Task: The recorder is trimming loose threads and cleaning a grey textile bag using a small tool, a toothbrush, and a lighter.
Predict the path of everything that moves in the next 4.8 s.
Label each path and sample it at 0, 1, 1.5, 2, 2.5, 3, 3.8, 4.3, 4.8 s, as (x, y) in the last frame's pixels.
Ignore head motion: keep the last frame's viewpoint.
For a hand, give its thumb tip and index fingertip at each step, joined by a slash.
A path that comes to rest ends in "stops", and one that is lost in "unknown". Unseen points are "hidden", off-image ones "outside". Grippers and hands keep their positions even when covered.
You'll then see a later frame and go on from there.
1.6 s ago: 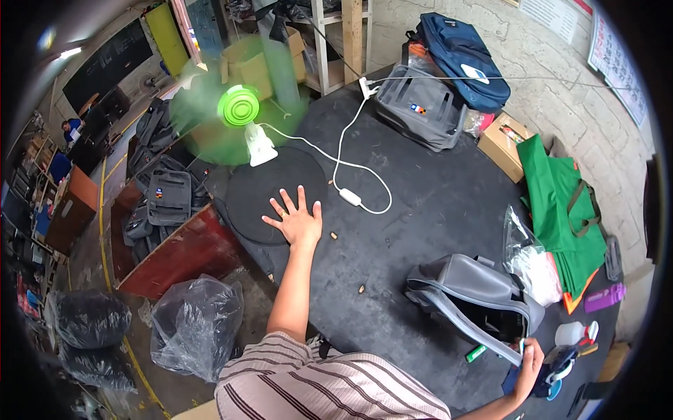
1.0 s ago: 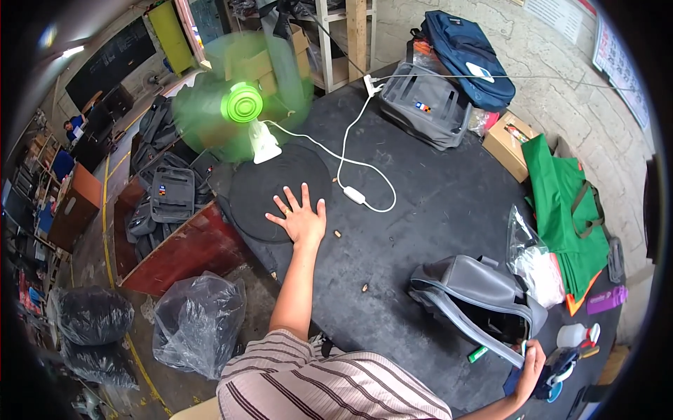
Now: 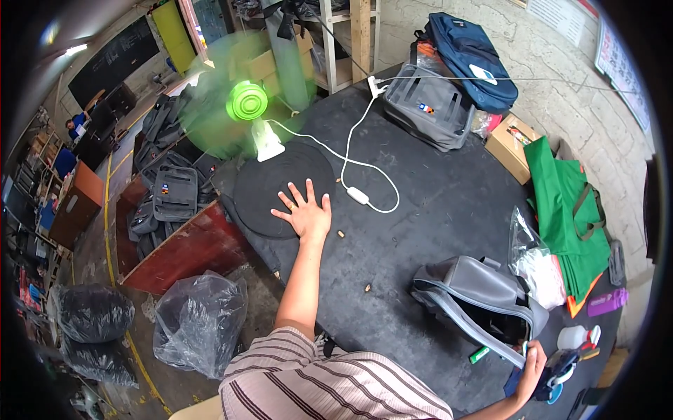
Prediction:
grey zippered bag with clear flap: (480, 307) (487, 302) (490, 300) (475, 293) (475, 293) (475, 297) (477, 300) (478, 303) (483, 306)
white and teal toothbrush: (525, 348) (523, 339) (520, 328) (520, 297) (512, 297) (511, 295) (512, 302) (510, 381) (539, 311)
left hand: (325, 197)/(306, 180) (466, 226)/(474, 198) (517, 277)/(515, 275) (494, 248)/(497, 249) (495, 247)/(500, 247) (496, 252)/(502, 252) (497, 255)/(502, 258) (504, 265)/(506, 269) (511, 274)/(508, 277)
right hand: (533, 348)/(525, 346) (525, 346)/(523, 345) (526, 340)/(526, 337) (524, 309)/(529, 308) (514, 312)/(520, 312) (514, 309)/(520, 310) (513, 315)/(519, 314) (512, 389)/(508, 393) (546, 328)/(550, 318)

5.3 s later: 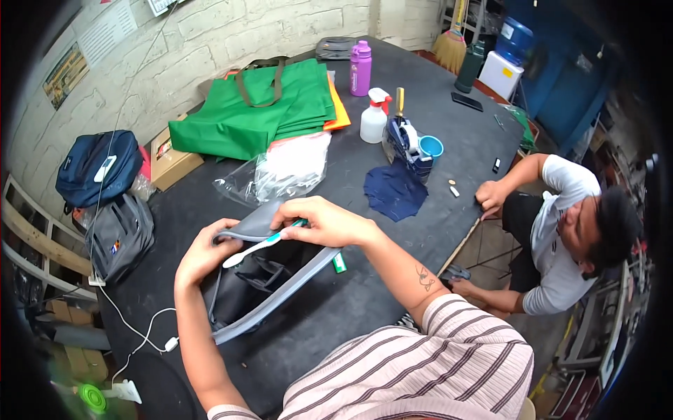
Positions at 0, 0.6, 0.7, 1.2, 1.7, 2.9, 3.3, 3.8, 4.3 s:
grey zippered bag with clear flap: (268, 271) (264, 268) (251, 268) (254, 268) (250, 271) (257, 265) (248, 266) (261, 264) (267, 263)
white and teal toothbrush: (263, 244) (266, 217) (260, 214) (247, 245) (244, 254) (273, 210) (342, 163) (367, 205) (367, 205)
small green thread snips: (341, 229) (341, 229) (341, 229) (341, 229) (341, 229) (341, 229) (341, 229) (336, 228) (320, 155)
left hand: (238, 246)/(243, 227) (217, 243)/(224, 225) (209, 240)/(216, 229) (211, 233)/(220, 227) (209, 234)/(219, 228) (226, 224)/(237, 219) (222, 237)/(226, 217) (221, 237)/(228, 216) (230, 241)/(232, 219)
right hand: (287, 235)/(279, 226) (289, 217)/(288, 209) (290, 217)/(286, 209) (275, 243)/(277, 237) (276, 249)/(274, 242) (293, 210)/(291, 207) (358, 183)/(351, 164) (345, 233)/(344, 219) (345, 141)/(338, 138)

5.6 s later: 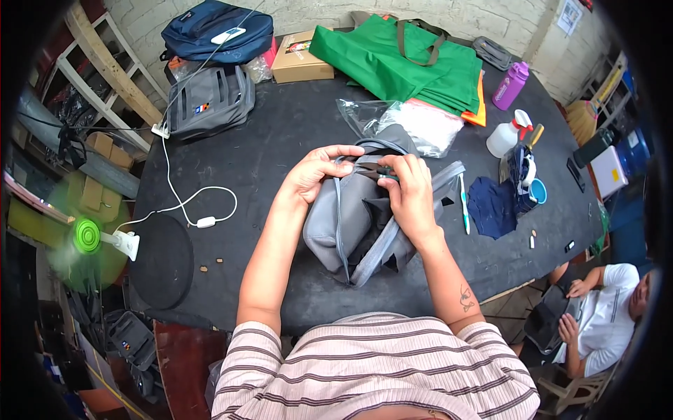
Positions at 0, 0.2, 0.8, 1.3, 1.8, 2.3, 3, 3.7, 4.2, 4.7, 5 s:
grey zippered bag with clear flap: (363, 215) (364, 215) (365, 213) (361, 233) (363, 228) (367, 225) (361, 219) (361, 219) (369, 213) (334, 162) (328, 162)
small green thread snips: (376, 168) (378, 171) (374, 160) (382, 155) (373, 159) (377, 173) (369, 183) (367, 183) (428, 150) (461, 198) (431, 204)
left hand: (351, 172)/(360, 152) (351, 174)/(361, 152) (350, 175)/(357, 162) (365, 176)/(357, 169) (361, 173)/(351, 155) (355, 176)/(354, 171) (349, 176)/(348, 178) (349, 175)/(348, 176) (310, 191)/(301, 164) (291, 160)/(287, 143) (301, 150)/(268, 127)
right hand: (387, 180)/(385, 163) (386, 182)/(383, 163) (388, 167)/(381, 156) (399, 157)/(396, 151) (396, 156)/(392, 152) (392, 175)/(394, 161) (379, 188)/(380, 176) (377, 188)/(379, 178) (417, 159)/(428, 140) (454, 194)/(462, 185) (434, 195)/(445, 184)

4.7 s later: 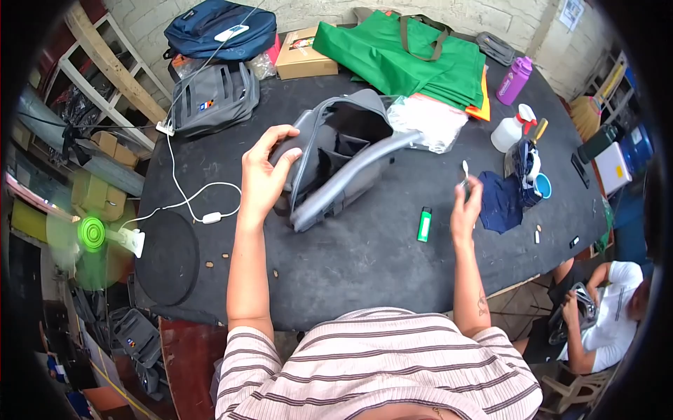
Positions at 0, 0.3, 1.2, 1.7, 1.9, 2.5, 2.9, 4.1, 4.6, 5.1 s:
grey zippered bag with clear flap: (339, 155) (333, 155) (351, 169) (351, 175) (353, 174) (350, 166) (360, 173) (348, 214) (346, 203) (344, 204)
white and teal toothbrush: (466, 173) (466, 173) (370, 167) (366, 167) (366, 166) (465, 163) (440, 197) stops
small green thread snips: (466, 191) (436, 198) (447, 199) stops
left hand: (296, 153)/(292, 136) (307, 143)/(273, 122) (334, 129)/(341, 129) (337, 134)/(343, 133) (340, 132)/(346, 135) (339, 121)/(336, 130) (341, 137)/(345, 123) (280, 221)/(289, 200) (277, 190)/(284, 155) (281, 191)/(286, 159)
right hand: (459, 188)/(466, 179) (439, 189)/(450, 178) (403, 192)/(397, 174) (391, 189)/(383, 174) (394, 185)/(387, 174) (466, 196)/(470, 183) (428, 197)/(451, 154) (432, 244)/(419, 243) (440, 249)/(422, 252) (443, 245)/(421, 239)

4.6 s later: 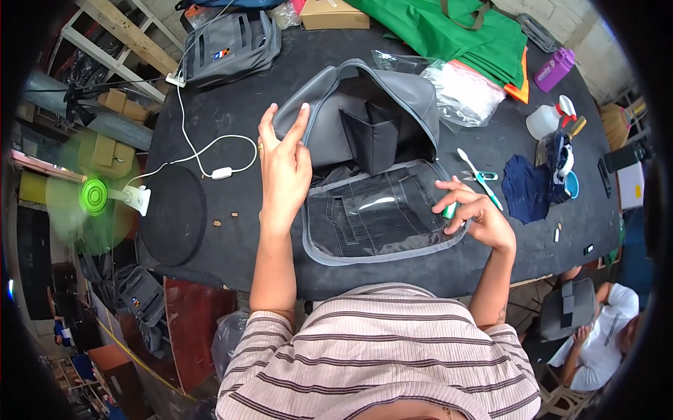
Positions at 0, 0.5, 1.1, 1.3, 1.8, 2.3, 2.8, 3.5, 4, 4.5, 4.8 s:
grey zippered bag with clear flap: (373, 168) (371, 168) (382, 174) (376, 174) (370, 175) (386, 182) (384, 161) (380, 172) stops
green lighter: (450, 208) (450, 208) (450, 208) (452, 200) (446, 174) (418, 184) (404, 194) (382, 209) (366, 187) (367, 200) (362, 199)
left hand: (297, 147)/(308, 108) (301, 149)/(309, 113) (318, 176)/(317, 135) (315, 187)/(317, 137) (327, 179)/(320, 138) (321, 166)/(333, 123) (327, 140)/(324, 100) (328, 152)/(335, 119) (315, 167)/(335, 122) stops
right hand: (467, 232)/(450, 234) (471, 229)/(451, 219) (483, 177)/(486, 173) (453, 190)/(469, 187) (454, 184)/(442, 165) (413, 191)/(425, 182) (417, 183)/(428, 174) (378, 217)/(389, 200) (369, 190)/(377, 178) (364, 205)/(369, 188) (363, 205)/(366, 188)

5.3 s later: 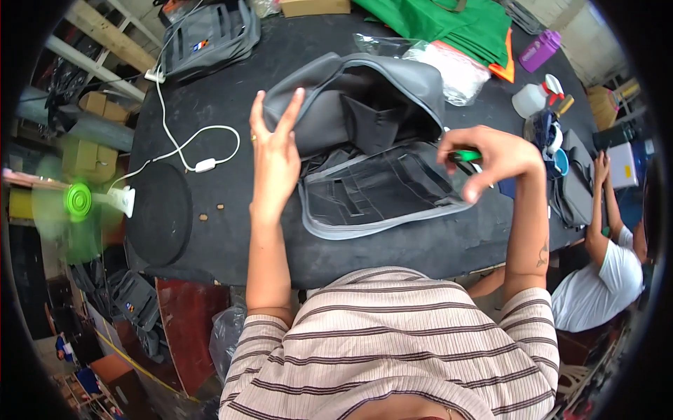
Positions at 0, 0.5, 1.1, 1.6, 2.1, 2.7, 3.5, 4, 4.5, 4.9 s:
grey zippered bag with clear flap: (368, 147) (376, 104) (366, 97) (336, 130) (357, 165) (329, 213) (362, 214) (353, 186) (329, 155) (357, 144)
green lighter: (465, 156) (484, 110) (478, 48) (435, 25) (404, 50) (427, 134) (433, 144) (450, 193) (450, 181) (447, 168)
left hand: (288, 133)/(305, 93) (308, 144)/(296, 101) (325, 173)/(324, 184) (319, 98)/(345, 115) (277, 85)/(374, 72) (260, 110)/(329, 80) (351, 228)/(384, 193) (329, 148)/(389, 154) (315, 118)/(344, 87) (330, 218)/(335, 172)
right hand: (464, 208)/(445, 162) (462, 111)/(466, 103) (442, 40)/(446, 55) (400, 24)/(390, 28) (381, 41)/(395, 53) (399, 127)/(388, 143) (406, 142)/(410, 148) (422, 231)/(418, 162) (431, 169)/(417, 179) (441, 152)/(433, 138)

